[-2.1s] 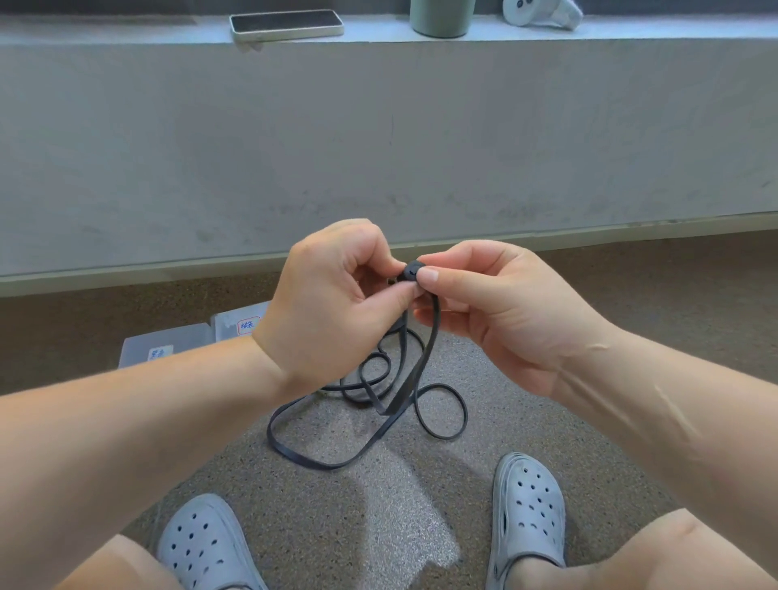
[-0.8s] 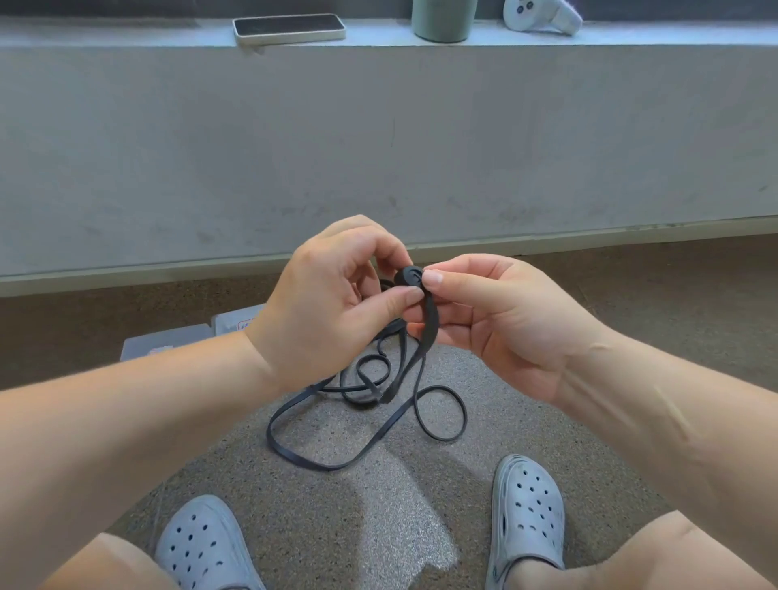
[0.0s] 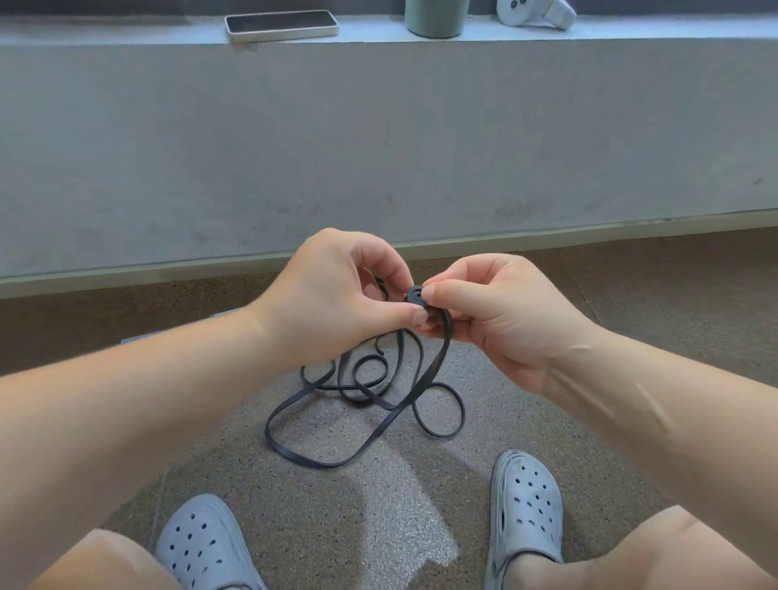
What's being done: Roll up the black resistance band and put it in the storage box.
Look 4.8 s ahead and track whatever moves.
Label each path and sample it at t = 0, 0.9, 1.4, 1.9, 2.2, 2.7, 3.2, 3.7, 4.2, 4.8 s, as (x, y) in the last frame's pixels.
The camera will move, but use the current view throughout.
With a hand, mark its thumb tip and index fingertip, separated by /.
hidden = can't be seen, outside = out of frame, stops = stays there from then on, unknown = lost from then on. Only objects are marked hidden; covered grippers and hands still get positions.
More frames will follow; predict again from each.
black resistance band: (416, 296) (400, 277) (412, 278) (413, 283) (407, 270) (402, 273) (413, 279) (401, 261) (407, 253) (414, 268)
left hand: (426, 319)/(406, 297) (412, 289)/(390, 277) (428, 299)/(401, 279) (411, 293)/(409, 274) (403, 279)/(400, 262) (418, 288)/(386, 264) (402, 284)/(412, 271) (392, 268)/(401, 248) (404, 255)/(399, 242) (410, 284)/(415, 260)
right hand: (418, 297)/(428, 298) (414, 285)/(411, 283) (420, 287)/(423, 279) (427, 290)/(438, 284) (419, 269)/(415, 271) (412, 286)/(412, 272) (414, 287)/(419, 276) (406, 276)/(417, 265) (409, 272)/(419, 268) (419, 276)/(425, 263)

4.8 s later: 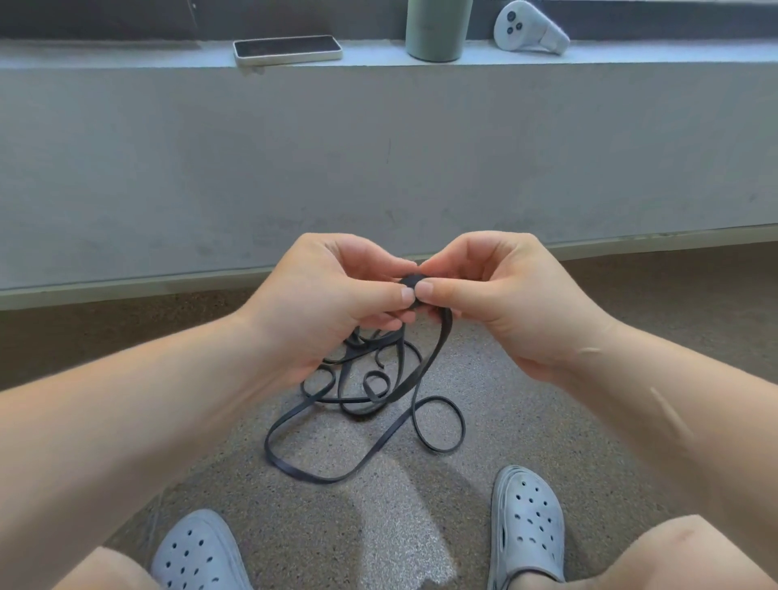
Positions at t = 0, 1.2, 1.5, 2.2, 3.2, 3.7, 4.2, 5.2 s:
black resistance band: (413, 286) (408, 273) (410, 269) (404, 273) (401, 266) (406, 276) (400, 297) (405, 287)
left hand: (410, 301)/(414, 278) (399, 281)/(410, 260) (404, 282)/(402, 265) (398, 271)/(401, 255) (394, 274)/(400, 251) (405, 288)/(393, 271) (393, 306)/(409, 280) (393, 295)/(412, 268)
right hand: (419, 293)/(425, 281) (416, 278)/(427, 271) (417, 284)/(421, 266) (414, 290)/(421, 278) (405, 295)/(420, 267) (411, 293)/(414, 263) (411, 304)/(410, 280) (417, 296)/(416, 270)

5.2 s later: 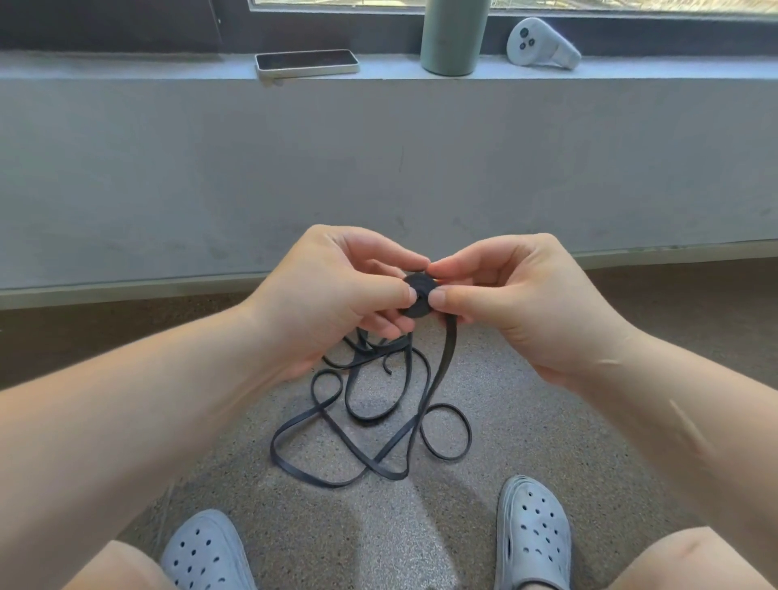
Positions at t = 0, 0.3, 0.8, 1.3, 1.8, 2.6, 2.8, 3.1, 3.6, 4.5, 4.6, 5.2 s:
black resistance band: (421, 294) (414, 277) (413, 261) (429, 289) (417, 263) (426, 282) (418, 269) (417, 256) (417, 271) (426, 280) (426, 280) (418, 265)
left hand: (408, 302)/(428, 276) (406, 279)/(406, 259) (407, 261)/(398, 246) (416, 298)/(418, 270) (411, 270)/(406, 244) (416, 298)/(440, 256) (409, 285)/(423, 247) (414, 275)/(414, 235) (415, 285)/(432, 249) (421, 284)/(417, 260) (421, 287)/(429, 255) (414, 270)/(407, 241)
right hand: (432, 302)/(432, 278) (431, 289)/(436, 273) (425, 282)/(433, 278) (439, 280)/(439, 271) (427, 280)/(434, 256) (439, 281)/(443, 264) (433, 274)/(444, 261) (430, 270)/(436, 251) (434, 274)/(433, 256) (438, 276)/(441, 260) (436, 279)/(443, 265) (436, 274)/(441, 259)

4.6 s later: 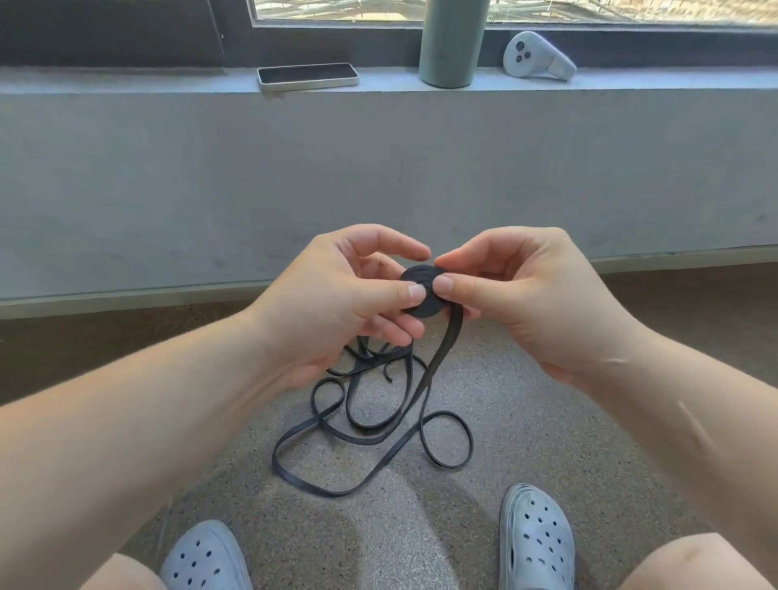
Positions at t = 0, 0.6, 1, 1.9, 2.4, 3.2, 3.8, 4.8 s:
black resistance band: (425, 290) (418, 275) (425, 288) (419, 285) (421, 283) (408, 264) (431, 276) (412, 261)
left hand: (421, 296)/(429, 265) (414, 280)/(406, 252) (418, 292)/(395, 272) (407, 288)/(415, 257) (414, 291)/(405, 267) (405, 271)/(397, 242) (414, 272)/(408, 256) (404, 266)/(394, 242)
right hand: (435, 288)/(443, 275) (436, 283)/(440, 269) (439, 285)/(435, 265) (434, 298)/(423, 257) (434, 285)/(441, 272) (431, 278)/(435, 255) (449, 268)/(439, 249) (441, 266)/(444, 268)

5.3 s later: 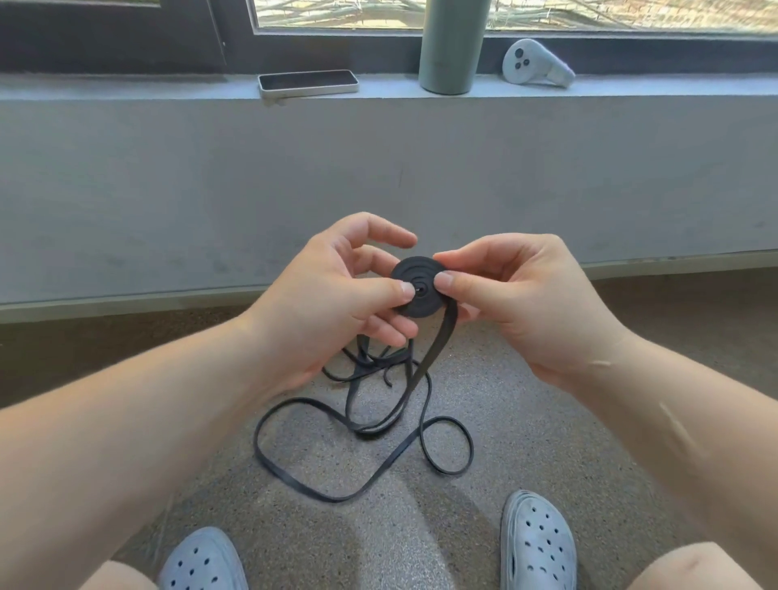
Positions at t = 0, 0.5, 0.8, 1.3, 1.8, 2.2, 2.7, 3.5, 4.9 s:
black resistance band: (419, 287) (409, 267) (412, 274) (410, 296) (406, 288) (415, 299) (407, 272) (425, 309) (424, 301)
left hand: (406, 290)/(414, 255) (405, 275)/(400, 242) (410, 281)/(400, 251) (407, 304)/(419, 257) (408, 294)/(391, 270) (407, 302)/(430, 261) (401, 275)/(394, 247) (414, 309)/(429, 269) (413, 313)/(440, 264)
right hand: (438, 280)/(437, 268) (430, 284)/(431, 245) (435, 283)/(441, 267) (433, 291)/(429, 279) (429, 299)/(420, 258) (439, 303)/(424, 272) (434, 279)/(442, 272) (442, 299)/(438, 285) (444, 285)/(443, 275)

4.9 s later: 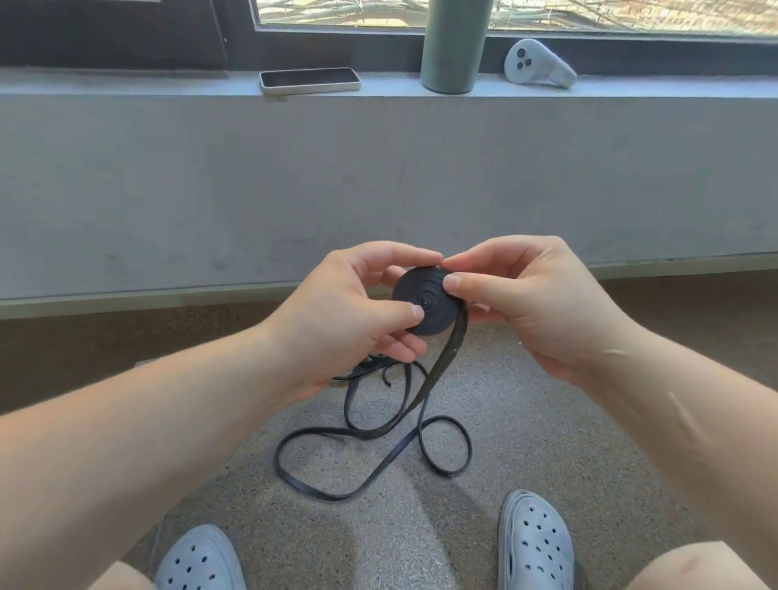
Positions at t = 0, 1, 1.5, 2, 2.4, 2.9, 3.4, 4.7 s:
black resistance band: (427, 299) (415, 283) (419, 304) (411, 261) (420, 289) (413, 263) (428, 271) (408, 263)
left hand: (415, 312)/(442, 263) (418, 287)/(400, 264) (408, 303)/(439, 274) (403, 267)/(408, 229) (408, 289)/(397, 267) (404, 273)/(405, 231) (410, 294)/(415, 241) (404, 276)/(412, 226)
right hand: (447, 284)/(446, 274) (437, 288)/(452, 279) (440, 292)/(447, 282) (447, 261)/(447, 254) (444, 283)/(444, 267) (439, 280)/(450, 256) (457, 264)/(452, 251) (441, 272)/(441, 240)

